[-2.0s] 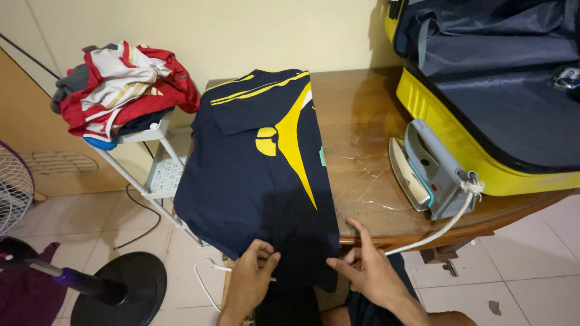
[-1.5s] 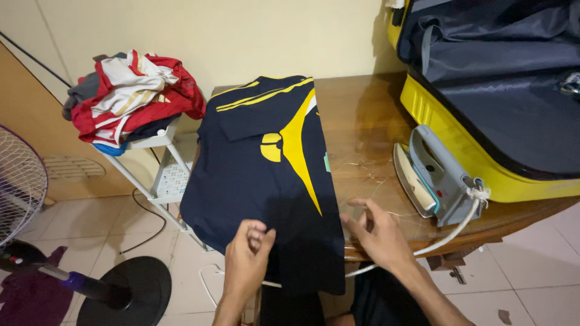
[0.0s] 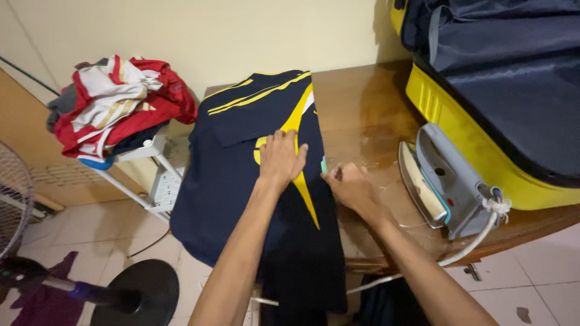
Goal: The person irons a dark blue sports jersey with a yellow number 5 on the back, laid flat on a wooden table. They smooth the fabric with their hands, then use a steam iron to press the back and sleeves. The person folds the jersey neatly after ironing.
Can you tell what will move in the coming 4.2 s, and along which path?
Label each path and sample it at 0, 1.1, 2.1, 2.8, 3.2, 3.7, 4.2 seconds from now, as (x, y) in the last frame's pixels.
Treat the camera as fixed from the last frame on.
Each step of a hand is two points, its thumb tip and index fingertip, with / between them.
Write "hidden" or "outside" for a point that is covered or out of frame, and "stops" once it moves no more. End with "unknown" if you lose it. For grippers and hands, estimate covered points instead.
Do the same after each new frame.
navy and yellow jersey: (254, 181) (244, 172) (296, 171) (313, 173) stops
left hand: (306, 146)/(295, 133) (312, 106)/(310, 104) (363, 96)/(360, 97) (334, 96)/(329, 96) (268, 133)/(267, 128) (273, 163)/(256, 145) (243, 133)/(224, 123)
right hand: (324, 174)/(335, 175) (325, 179)/(334, 179) (391, 177)/(402, 168) (374, 167)/(387, 139) (335, 157)/(356, 136) (332, 158)/(349, 132) (325, 114)/(344, 101)

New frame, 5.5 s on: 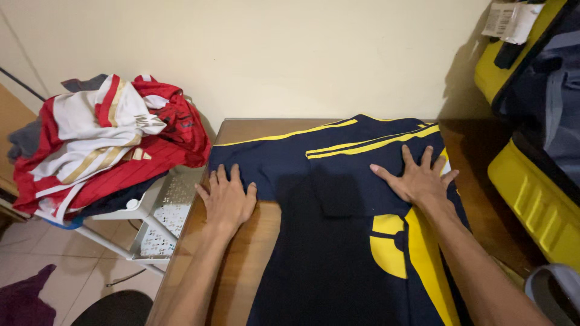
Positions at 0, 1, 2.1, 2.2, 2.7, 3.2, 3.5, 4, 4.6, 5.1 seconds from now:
navy and yellow jersey: (349, 240) (349, 240) (349, 240) (349, 240) (349, 240) (349, 240) (349, 240) (349, 240) (347, 244) (365, 256)
grey steam iron: (555, 299) (555, 299) outside outside (360, 262) (210, 239) (196, 237) (216, 238) (194, 240) (194, 240)
left hand: (254, 183)/(232, 163) (266, 179)/(254, 153) (430, 260)/(432, 207) (441, 268)/(439, 215) outside/(376, 244) (157, 283)/(175, 242) (161, 265)/(172, 233) (189, 253)/(194, 222) (300, 220)/(296, 192) (364, 275)/(343, 233)
right hand: (371, 169)/(407, 148) (391, 165)/(424, 140) (577, 320)/outside outside (402, 216)/(386, 203) (276, 227)/(273, 215) (314, 225)/(309, 225) (383, 213)/(373, 216) (456, 219)/(488, 219) (469, 242)/(485, 229)

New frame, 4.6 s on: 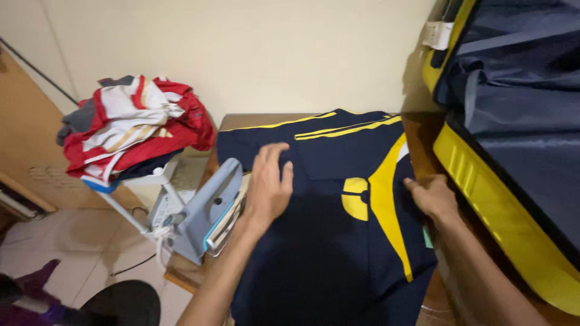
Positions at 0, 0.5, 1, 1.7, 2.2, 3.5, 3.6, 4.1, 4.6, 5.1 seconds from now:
navy and yellow jersey: (331, 217) (345, 223) (341, 226) (338, 223) (342, 227) (308, 206) (306, 201) (328, 217) (322, 214) (325, 211)
left hand: (288, 164)/(284, 146) (337, 216)/(322, 189) (348, 203)/(326, 178) (355, 198)/(334, 170) (372, 180)/(360, 157) (414, 138)/(402, 119) (411, 130)/(399, 115) (385, 120)/(373, 120) (371, 127)/(358, 122) (370, 117)/(364, 111)
right hand: (407, 179)/(432, 180) (416, 194)/(429, 187) (417, 210)/(432, 200) (427, 217)/(443, 201) (452, 224)/(456, 195) (429, 199)/(440, 185) (424, 186)/(442, 172) (389, 201)/(401, 191) (392, 192)/(394, 189) (384, 197)/(388, 189)

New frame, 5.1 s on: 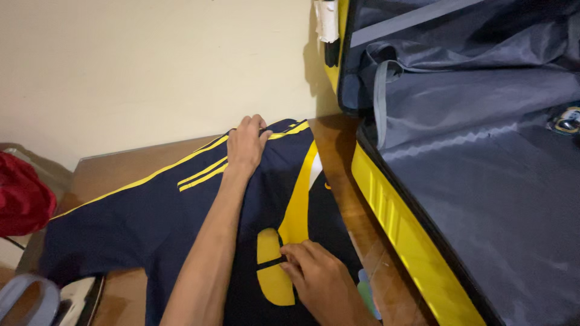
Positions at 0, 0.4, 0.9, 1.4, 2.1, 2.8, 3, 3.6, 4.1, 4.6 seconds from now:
navy and yellow jersey: (246, 254) (257, 251) (257, 250) (252, 262) (259, 258) (256, 262) (250, 262) (253, 268) (259, 283) (265, 279)
left hand: (270, 132)/(261, 126) (305, 131)/(305, 121) (321, 143)/(309, 127) (283, 202)/(273, 188) (306, 286)/(290, 291) (311, 314)/(305, 320) outside outside outside outside
right hand: (283, 264)/(287, 250) (284, 265)/(287, 252) (295, 254)/(295, 247) (307, 254)/(307, 247) outside/(397, 310) outside outside outside outside outside

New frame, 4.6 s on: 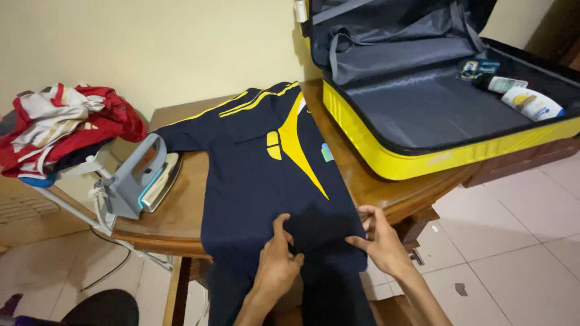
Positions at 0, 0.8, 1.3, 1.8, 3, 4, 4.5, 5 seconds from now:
left hand: (299, 256)/(283, 216) (254, 240)/(229, 215) (215, 178)/(204, 166) (248, 139)/(242, 124) (225, 130)/(215, 135) (208, 131)/(198, 123) (211, 133)/(201, 124) (212, 132)/(203, 126)
right hand: (347, 239)/(358, 209) (332, 212)/(348, 185) (293, 169)/(304, 142) (274, 149)/(285, 128) (277, 157)/(288, 137) (225, 138)/(223, 128) (221, 144)/(216, 121) (228, 140)/(217, 129)

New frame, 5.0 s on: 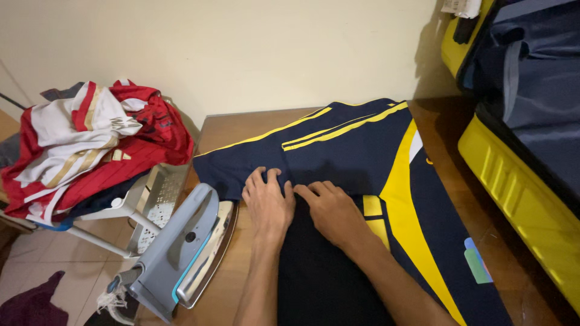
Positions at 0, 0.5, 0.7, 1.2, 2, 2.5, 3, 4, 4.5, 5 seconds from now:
navy and yellow jersey: (349, 240) (347, 241) (345, 239) (346, 234) (336, 232) (333, 223) (338, 224) (339, 229) (339, 229) (347, 226)
left hand: (288, 183)/(276, 171) (288, 184)/(275, 171) (289, 180)/(278, 166) (319, 185)/(314, 174) (309, 126)/(308, 139) (387, 98)/(380, 111) (403, 118)/(397, 112) (397, 165)/(399, 139) (301, 179)/(303, 169) (296, 196)/(292, 184)
right hand: (312, 205)/(299, 188) (316, 190)/(310, 186) (313, 192)/(312, 182) (355, 164)/(351, 153) (362, 169)/(351, 165) (413, 164)/(398, 161) (430, 169)/(429, 168) (394, 158)/(398, 143) (373, 165)/(389, 147) (419, 164)/(423, 159)

